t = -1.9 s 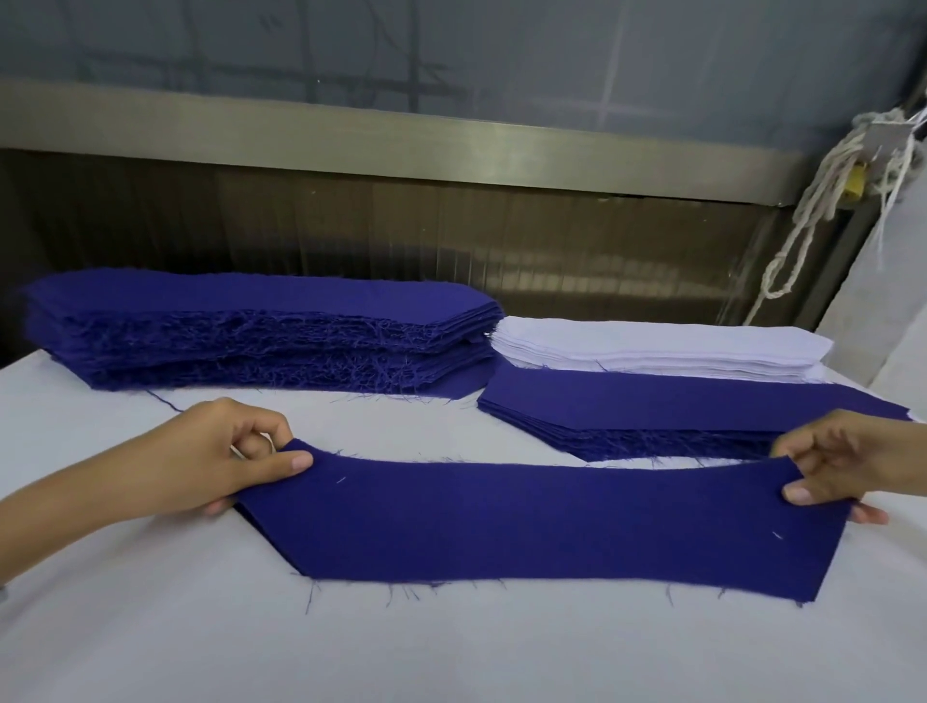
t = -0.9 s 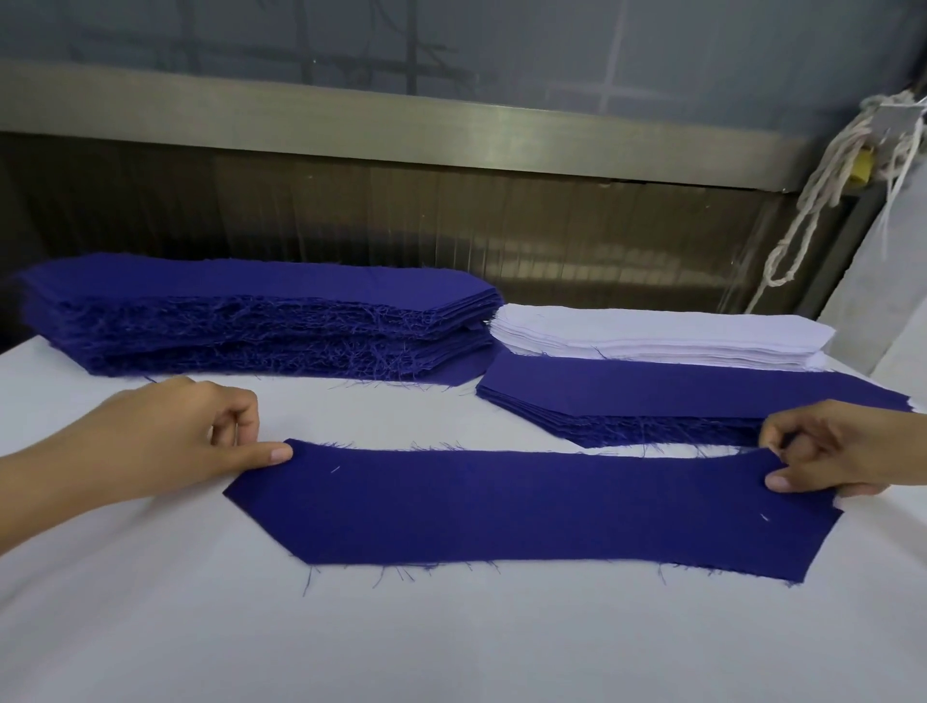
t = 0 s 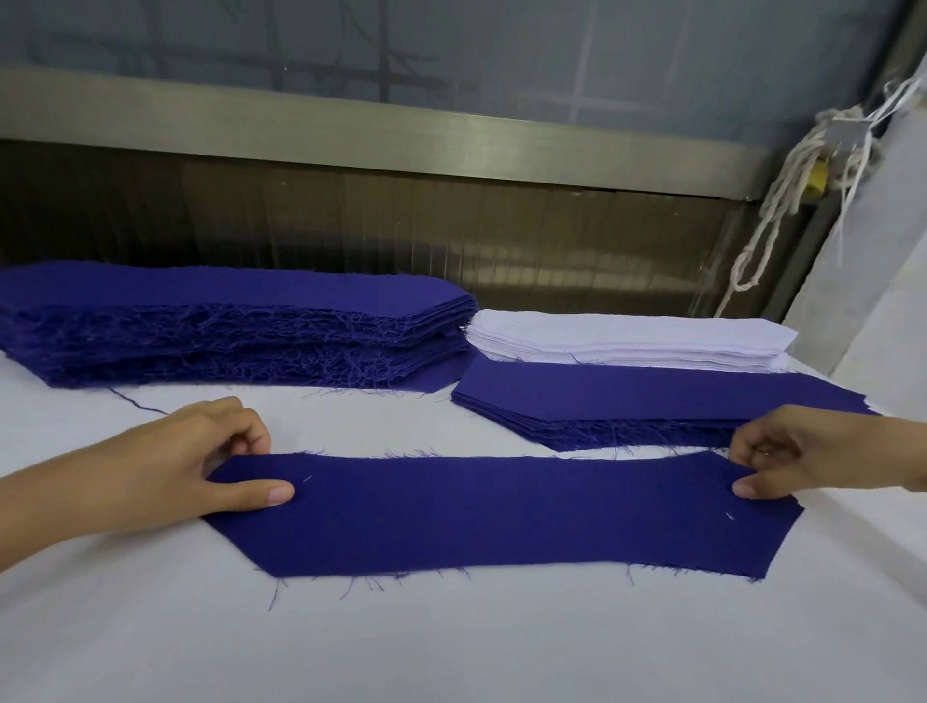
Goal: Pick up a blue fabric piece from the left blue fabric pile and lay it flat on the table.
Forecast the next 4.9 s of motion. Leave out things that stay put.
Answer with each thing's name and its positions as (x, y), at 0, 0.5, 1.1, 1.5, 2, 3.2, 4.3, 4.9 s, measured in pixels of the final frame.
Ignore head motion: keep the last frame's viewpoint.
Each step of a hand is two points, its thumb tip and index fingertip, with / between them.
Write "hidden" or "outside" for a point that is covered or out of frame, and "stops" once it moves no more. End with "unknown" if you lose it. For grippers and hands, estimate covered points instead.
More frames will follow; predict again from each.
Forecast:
layered blue fabric piece: (500, 512) (504, 515) (507, 437) (611, 368) (657, 391) stops
left hand: (272, 494)/(278, 448) (277, 485)/(271, 472) (281, 434)/(286, 431) (414, 343)/(414, 354) (491, 363)/(484, 370) (458, 345)/(433, 362) (239, 283)/(243, 270) (223, 279)/(234, 266)
right hand: (733, 482)/(730, 477) (744, 505)/(712, 487) (766, 422)/(740, 417) (805, 355)/(813, 360) (835, 384)/(849, 401) (852, 403)/(858, 426) (441, 278)/(449, 287) (427, 276)/(437, 279)

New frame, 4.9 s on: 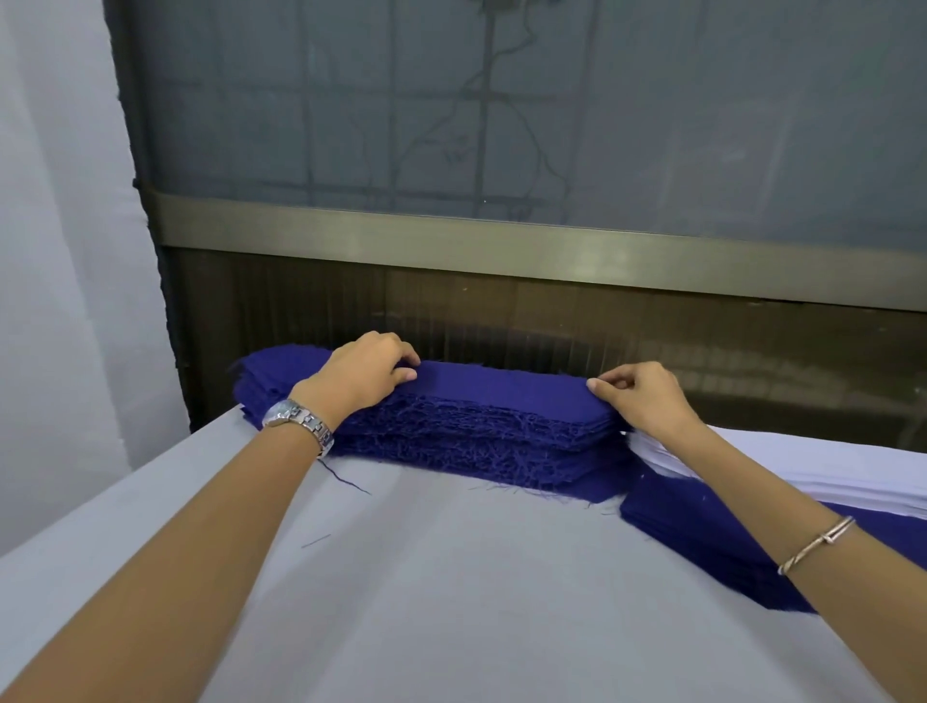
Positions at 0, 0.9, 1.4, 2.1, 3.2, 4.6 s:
blue fabric piece: (442, 383) (446, 381) (450, 373) (569, 424) (729, 676) (700, 689)
left hand: (411, 369)/(418, 357) (409, 373)/(421, 323) (415, 353)/(413, 335) (424, 379)/(435, 390) (480, 578)/(464, 567) (681, 444)/(669, 415)
right hand: (590, 378)/(596, 380) (596, 377)/(589, 362) (609, 359)/(605, 355) (823, 406)/(797, 395) outside outside

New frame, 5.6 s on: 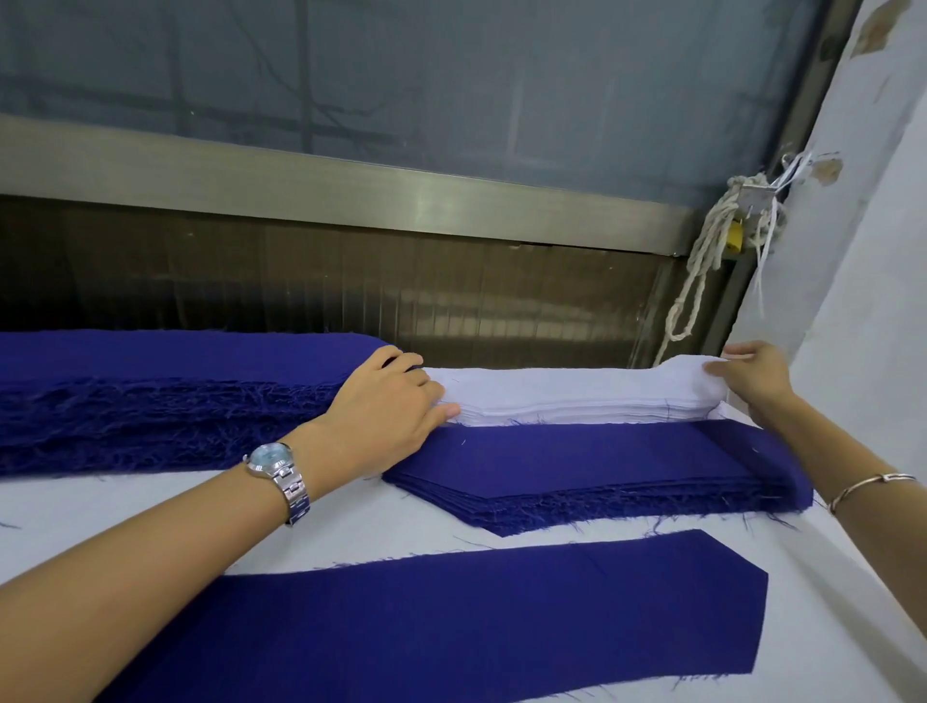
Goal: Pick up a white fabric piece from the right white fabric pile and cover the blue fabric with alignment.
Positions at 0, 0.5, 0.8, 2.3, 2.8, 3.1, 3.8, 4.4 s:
white fabric piece: (572, 386) (588, 379) (590, 379) (600, 378) (605, 358) (603, 332) (445, 580) (439, 638)
left hand: (454, 403)/(442, 390) (461, 369)/(445, 364) (463, 374)/(454, 357) (463, 375)/(466, 357) (466, 325)/(457, 327) (443, 298)/(429, 319) (194, 545)/(116, 581) (155, 620)/(57, 644)
right hand: (705, 366)/(720, 357) (710, 364)/(704, 354) (717, 363)/(726, 351) (740, 373)/(741, 376) (753, 350)/(761, 349) (776, 320)/(787, 315) (722, 488)/(731, 487) (707, 535)/(722, 531)

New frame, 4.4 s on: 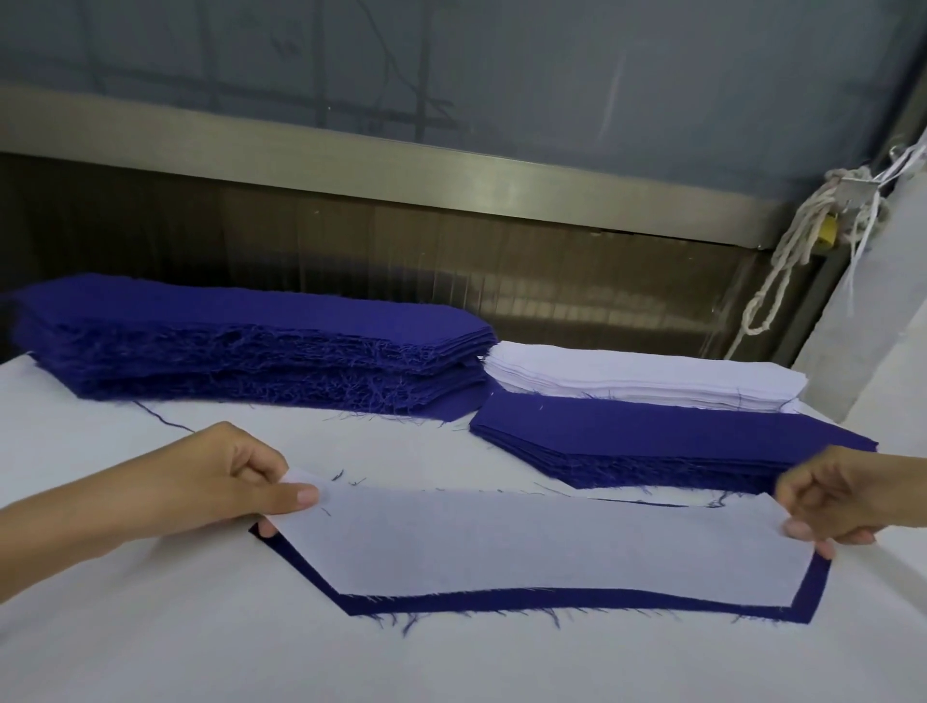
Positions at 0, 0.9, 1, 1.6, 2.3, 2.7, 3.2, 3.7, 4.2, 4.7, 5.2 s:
left hand: (321, 503)/(242, 517) (334, 495)/(300, 519) (334, 496)/(299, 521) (335, 501)/(301, 519) (310, 494)/(254, 516) (319, 456)/(291, 452) (509, 337)/(507, 335) (526, 343)/(512, 347) (529, 346)/(514, 347) (527, 348)/(514, 342) (526, 349)/(522, 335)
right hand: (770, 521)/(785, 520) (739, 533)/(743, 525) (742, 535)/(743, 525) (762, 534)/(757, 525) (759, 533)/(774, 506) (791, 500)/(822, 488) (803, 361)/(799, 370) (783, 366)/(784, 376) (779, 369)/(780, 383) (777, 365)/(781, 348) (785, 367)/(788, 362)

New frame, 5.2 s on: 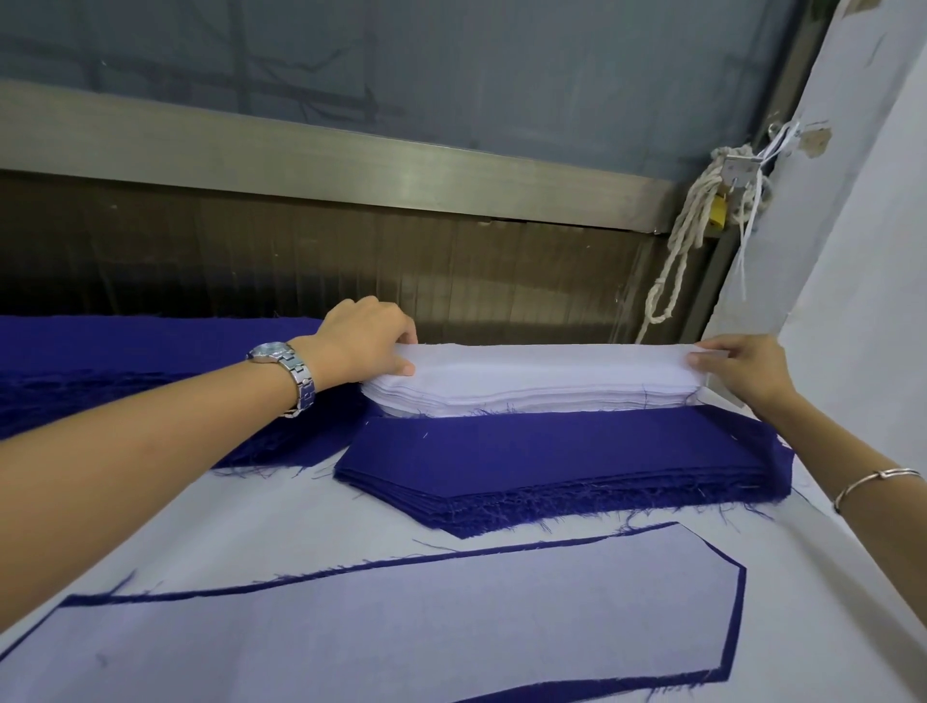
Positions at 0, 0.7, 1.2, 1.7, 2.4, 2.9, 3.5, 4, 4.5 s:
white fabric piece: (550, 367) (520, 343) (458, 478) (432, 591) (422, 618) (424, 618) (425, 617) (424, 616) (435, 604)
left hand: (415, 360)/(412, 343) (325, 287)/(328, 299) (176, 456)/(159, 492) (113, 583)/(51, 621) (101, 621)/outside (73, 643)/(7, 650) (61, 682)/outside (23, 683)/outside (5, 555)/outside
right hand: (689, 355)/(691, 349) (703, 334)/(696, 336) (688, 436)/(708, 454) (692, 527)/(705, 532) (681, 546)/(694, 548) (680, 549)/(690, 544) (671, 537)/(685, 538) (685, 544)/(706, 531) (669, 500)/(709, 507)

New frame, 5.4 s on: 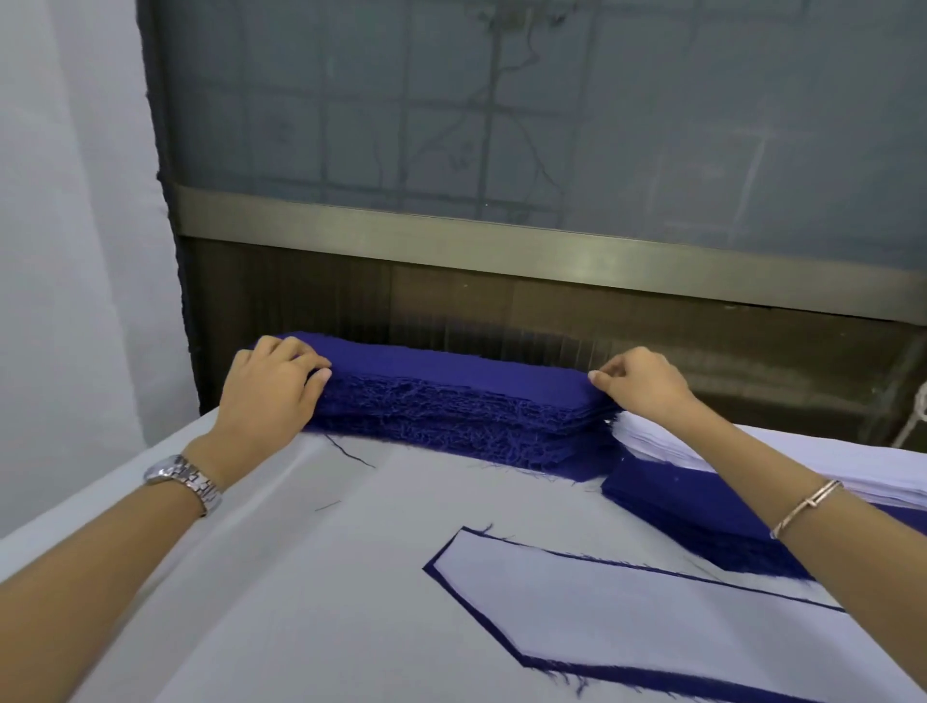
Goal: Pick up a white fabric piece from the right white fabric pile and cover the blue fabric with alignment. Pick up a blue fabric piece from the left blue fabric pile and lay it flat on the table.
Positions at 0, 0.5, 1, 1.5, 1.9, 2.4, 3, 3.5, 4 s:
blue fabric piece: (442, 368) (442, 368) (442, 368) (446, 367) (447, 367) (435, 365) (460, 346) (637, 472) (695, 605)
left hand: (321, 367)/(322, 362) (321, 372)/(323, 357) (313, 374)/(319, 360) (312, 371)/(320, 360) (314, 359)/(313, 350) (283, 358)/(286, 336) (301, 295)/(300, 290) (438, 421)/(416, 443) (472, 527)/(417, 541)
right hand: (590, 369)/(594, 378) (584, 375)/(589, 383) (582, 380)/(581, 386) (568, 364)/(576, 342) (580, 383)/(579, 373) (585, 392)/(581, 382) (662, 347)/(660, 336) (879, 461)/(873, 471) outside/(925, 605)

